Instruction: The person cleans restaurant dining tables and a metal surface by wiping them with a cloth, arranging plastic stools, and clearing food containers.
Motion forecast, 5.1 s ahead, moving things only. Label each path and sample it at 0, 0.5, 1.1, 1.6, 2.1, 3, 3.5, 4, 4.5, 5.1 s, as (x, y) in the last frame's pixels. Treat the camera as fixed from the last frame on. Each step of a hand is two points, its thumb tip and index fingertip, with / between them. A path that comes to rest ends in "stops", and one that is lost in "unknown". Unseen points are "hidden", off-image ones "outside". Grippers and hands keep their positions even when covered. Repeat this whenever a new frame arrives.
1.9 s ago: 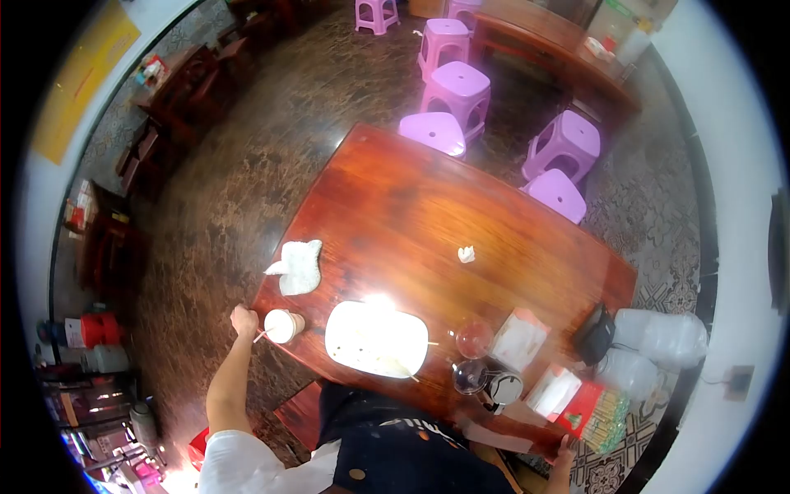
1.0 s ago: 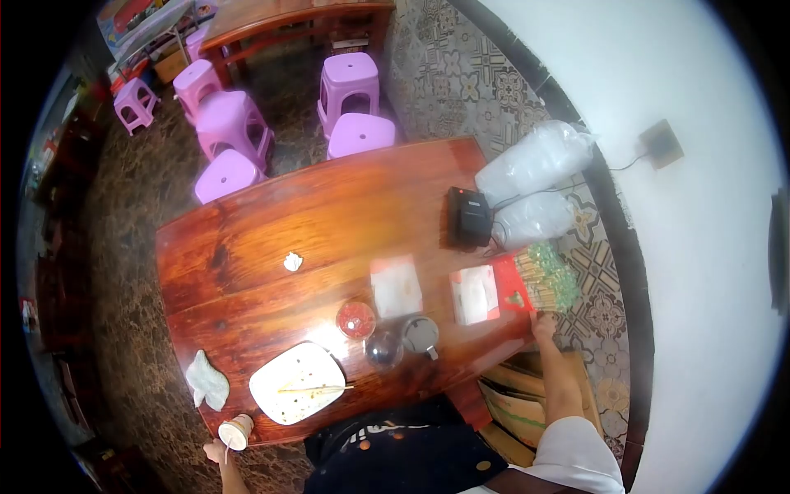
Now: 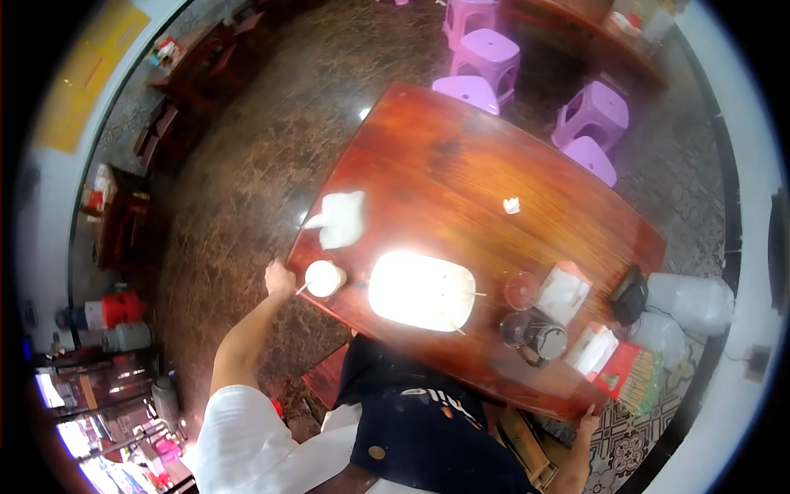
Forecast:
white rectangular plate: (422, 291) (422, 291) (422, 291) (422, 291) (422, 291) (422, 291) (422, 291) (406, 292) (376, 285) (348, 271)
paper cup with straw: (325, 278) (325, 278) (325, 278) (325, 278) (330, 278) (377, 254) stops
crumpled white tissue: (511, 205) (511, 205) (511, 205) (511, 205) (511, 205) (511, 205) (486, 182) hidden hidden (317, 281)
white wiping cloth: (339, 219) (339, 219) (339, 219) (339, 219) (339, 219) (339, 219) (339, 219) (339, 219) (344, 200) (489, 197)
red-brown wooden table: (475, 241) (479, 239) (481, 241) (493, 251) (477, 245) stops
left hand: (283, 270)/(283, 263) (272, 268)/(285, 265) (278, 265)/(283, 261) (279, 266)/(283, 259) (333, 297)/(329, 263) (379, 260)/(382, 243) (375, 263)/(379, 260) (356, 268)/(361, 260) (330, 268)/(337, 260) (318, 215)/(315, 219)
right hand: (591, 404)/(596, 416) (570, 404)/(571, 409) (569, 400)/(568, 408) (553, 401)/(565, 408) (436, 361)/(433, 362) (488, 253)/(492, 248) (486, 183)/(488, 176) (374, 263)/(370, 254) (351, 187)/(365, 178) (494, 202)/(505, 193)

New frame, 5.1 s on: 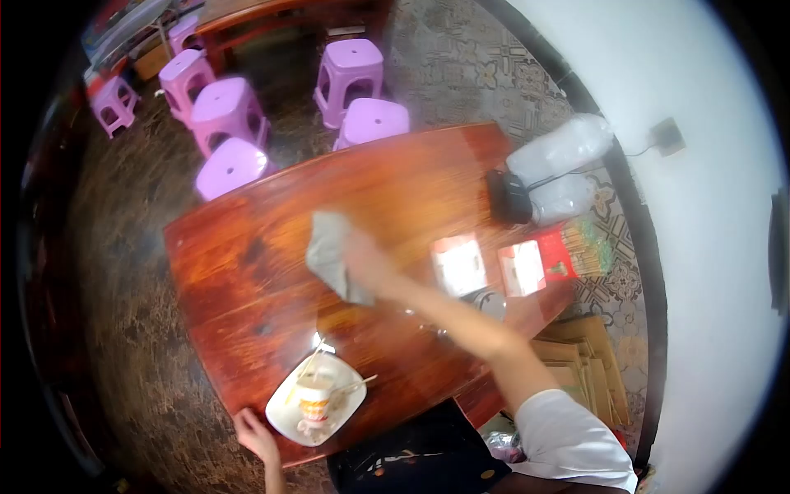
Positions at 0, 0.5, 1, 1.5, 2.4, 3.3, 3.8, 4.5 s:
white rectangular plate: (316, 398) (316, 398) (316, 398) (316, 398) (316, 398) (308, 412) (277, 420) (237, 437)
paper cup with straw: (315, 400) (315, 400) (315, 400) (315, 400) (315, 400) (283, 416) (255, 433) (222, 451)
crumpled white tissue: (314, 430) (314, 430) (314, 430) (314, 430) (314, 430) (302, 442) (281, 454) hidden
white wiping cloth: (336, 256) (482, 144) (314, 170) (263, 195) (138, 258) (268, 212) (312, 198) (255, 324)
left hand: (247, 411)/(248, 413) (233, 403)/(214, 397) (213, 416)/(194, 407) (212, 420)/(191, 410) (207, 421)/(185, 412) (234, 443)/(231, 430) (234, 459)/(228, 444) (240, 476)/(230, 467)
right hand: (346, 260)/(346, 243) (475, 142)/(489, 136) (307, 162)/(305, 147) (248, 198)/(246, 182) (135, 279)/(127, 269) (252, 229)/(251, 208) (294, 221)/(292, 198) (251, 330)/(248, 325)

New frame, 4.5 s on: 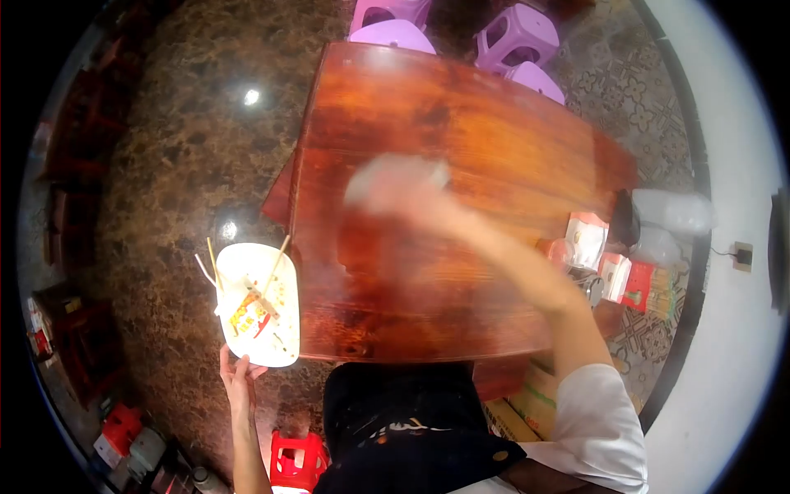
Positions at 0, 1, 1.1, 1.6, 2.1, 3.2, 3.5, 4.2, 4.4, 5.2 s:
white rectangular plate: (258, 304) (237, 310) (237, 306) (300, 298) (341, 308) (334, 304) (328, 302) (474, 325) stops
paper cup with straw: (248, 316) (231, 318) (230, 313) (290, 312) (336, 321) (325, 309) (318, 310) hidden hidden hidden
white wiping cloth: (393, 184) (360, 305) (343, 377) (440, 202) (429, 212) (498, 222) (505, 221) (503, 296) (529, 330) (583, 317)
white and red tissue pack: (585, 238) (585, 238) (585, 238) (585, 238) (585, 238) (585, 238) (585, 238) (585, 238) (585, 238) (610, 227)
red chili sauce jar: (554, 253) (554, 253) (554, 253) (554, 253) (554, 253) (554, 253) (554, 253) (554, 253) (564, 252) (570, 246)
left hand: (246, 354)/(236, 338) (245, 356)/(233, 345) (243, 354)/(231, 343) (278, 348)/(268, 331) (310, 352)/(301, 337) (308, 343)/(305, 336) (300, 342)/(293, 331) (566, 275)/(593, 247) (570, 269)/(592, 238) (614, 210)/(604, 210)
right hand: (398, 186)/(390, 179) (356, 312)/(345, 301) (351, 372)/(336, 365) (437, 209)/(429, 200) (435, 182)/(425, 172) (524, 217)/(528, 198) (496, 225)/(514, 202) (507, 310)/(521, 285) (541, 341)/(547, 327) (591, 319)/(599, 307)

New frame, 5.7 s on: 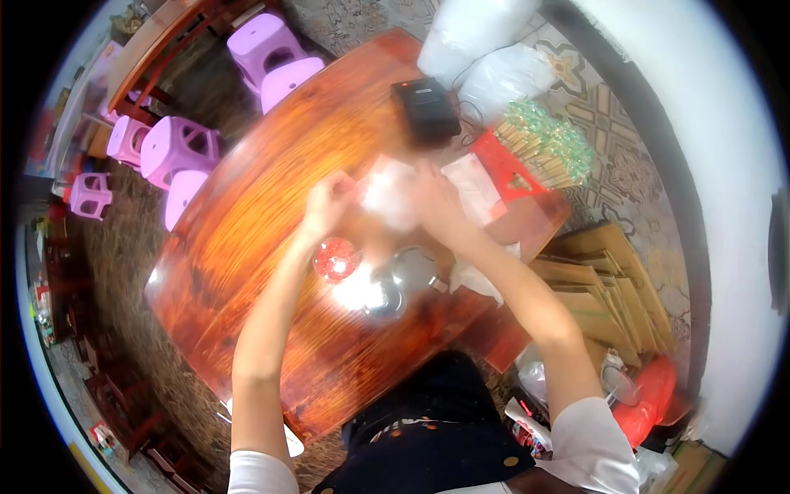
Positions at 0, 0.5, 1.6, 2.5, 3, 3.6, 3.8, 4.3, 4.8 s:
white wiping cloth: (484, 272) (484, 272) (484, 272) (484, 272) (484, 272) (484, 272) (484, 272) (485, 264) (531, 219)
white and red tissue pack: (390, 191) (389, 192) (400, 181) (405, 175) (536, 411) outside outside hidden hidden
left hand: (354, 192)/(353, 191) (353, 197)/(352, 194) (390, 190)/(395, 172) (327, 190)/(330, 176) (359, 340)/(366, 330) (391, 389)/(393, 382) (376, 429)/(381, 425) (375, 394)/(373, 380) (402, 312)/(365, 291)
right hand: (408, 204)/(409, 189) (403, 200)/(403, 192) (391, 226)/(392, 217) (432, 193)/(448, 171) (536, 456)/(546, 455) outside (502, 437)/(502, 434) (483, 304)/(479, 292) (521, 245)/(526, 228)

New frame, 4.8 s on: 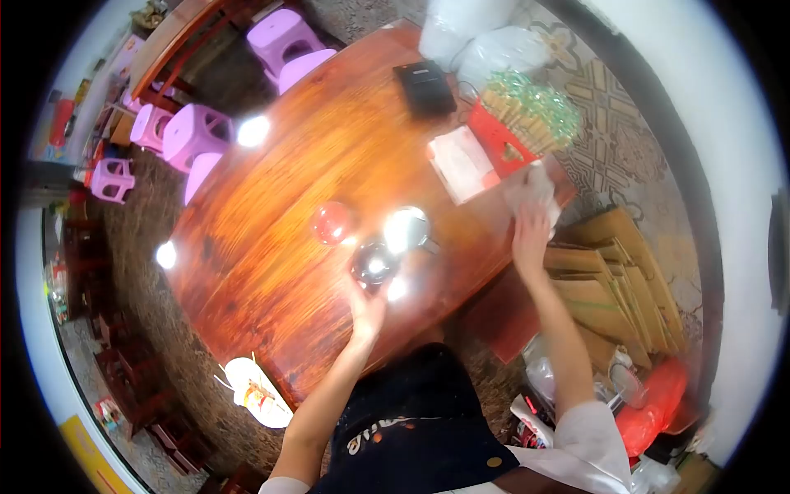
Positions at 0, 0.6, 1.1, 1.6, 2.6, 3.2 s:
white rectangular plate: (259, 393) (259, 393) (259, 393) (259, 393) (281, 429) (294, 450)
paper cup with straw: (255, 395) (255, 395) (255, 395) (255, 395) (279, 436) (294, 455)
white wiping cloth: (532, 198) (429, 273) (398, 264) (316, 239) (309, 319) (343, 343)
dark glass sauce cruet: (373, 264) (386, 207) stops
left hand: (392, 275)/(358, 252) (361, 257)/(327, 243) (294, 247)/(287, 226) (251, 426)/(257, 421) (305, 456)/(295, 449) (318, 470)/(309, 466)
right hand: (519, 219)/(523, 201) (413, 286)/(404, 269) (364, 278)/(368, 251) (279, 265)/(270, 252) (301, 333)/(288, 328) (339, 379)/(328, 369)

